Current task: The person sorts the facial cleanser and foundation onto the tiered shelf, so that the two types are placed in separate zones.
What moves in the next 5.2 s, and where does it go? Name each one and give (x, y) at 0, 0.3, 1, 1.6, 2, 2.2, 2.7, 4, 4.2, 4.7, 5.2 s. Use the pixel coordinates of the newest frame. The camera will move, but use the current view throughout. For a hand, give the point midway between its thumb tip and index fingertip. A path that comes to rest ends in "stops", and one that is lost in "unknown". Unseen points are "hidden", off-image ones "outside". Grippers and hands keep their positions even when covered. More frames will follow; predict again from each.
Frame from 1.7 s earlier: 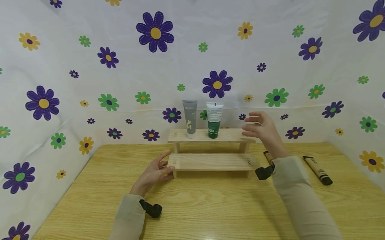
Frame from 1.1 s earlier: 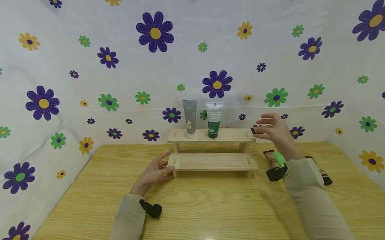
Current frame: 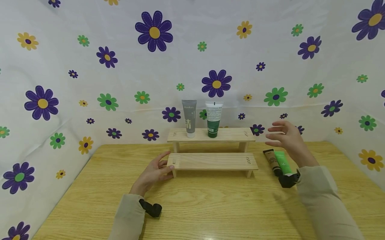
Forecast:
light green facial cleanser tube: (283, 164) (283, 164) (283, 164) (283, 164) (283, 164) (283, 164) (283, 164) (283, 166) (284, 164) (284, 156) (280, 148)
right hand: (267, 129) (270, 132) (275, 140) (283, 147) (287, 149) (287, 151) (287, 155) (284, 160) (287, 158) (286, 151) (282, 143)

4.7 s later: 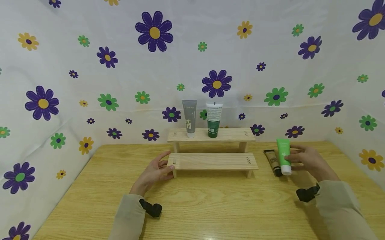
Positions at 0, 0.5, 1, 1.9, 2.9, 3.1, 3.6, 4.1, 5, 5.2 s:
light green facial cleanser tube: (285, 156) (280, 148) (275, 143) (267, 132) (256, 123) (253, 122) (248, 118) (242, 117) (239, 117) (239, 117)
right hand: (286, 151) (282, 143) (277, 137) (269, 128) (257, 122) (255, 121) (251, 118) (244, 116) (251, 120) (256, 122)

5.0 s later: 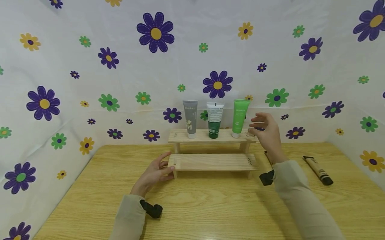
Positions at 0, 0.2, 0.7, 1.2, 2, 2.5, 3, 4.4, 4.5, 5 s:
right hand: (251, 121) (256, 123) (263, 127) (266, 132) (273, 140) (277, 144) (278, 147) (275, 155) (275, 156) (272, 157)

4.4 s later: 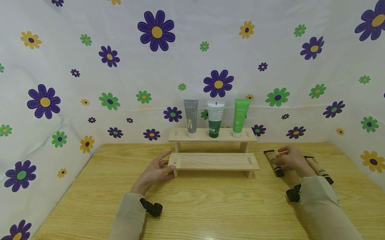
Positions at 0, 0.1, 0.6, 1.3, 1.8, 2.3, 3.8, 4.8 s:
beige foundation tube with black cap: (274, 163) (274, 163) (273, 162) (272, 160) (271, 154) (270, 150) (258, 141) (240, 142)
right hand: (276, 155) (275, 155) (273, 157) (272, 154) (272, 149) (270, 145) (259, 137) (240, 139)

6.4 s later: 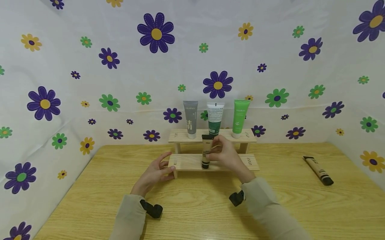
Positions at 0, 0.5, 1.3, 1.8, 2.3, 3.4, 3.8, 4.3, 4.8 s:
beige foundation tube with black cap: (206, 151) (198, 151) (193, 151) stops
right hand: (209, 149) (201, 150) (198, 151) (209, 152) (222, 150) (251, 146) (261, 146) (274, 147) (283, 148)

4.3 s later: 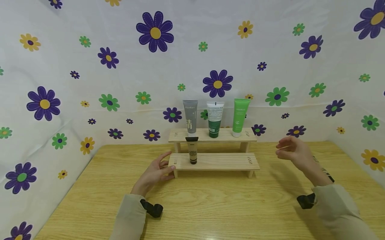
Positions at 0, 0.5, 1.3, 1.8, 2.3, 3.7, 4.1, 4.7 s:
beige foundation tube with black cap: (324, 171) (324, 171) (324, 171) (324, 171) (324, 171) hidden (311, 162) (308, 160)
right hand: (275, 146) (283, 147) (304, 148) (314, 150) (321, 155) unknown

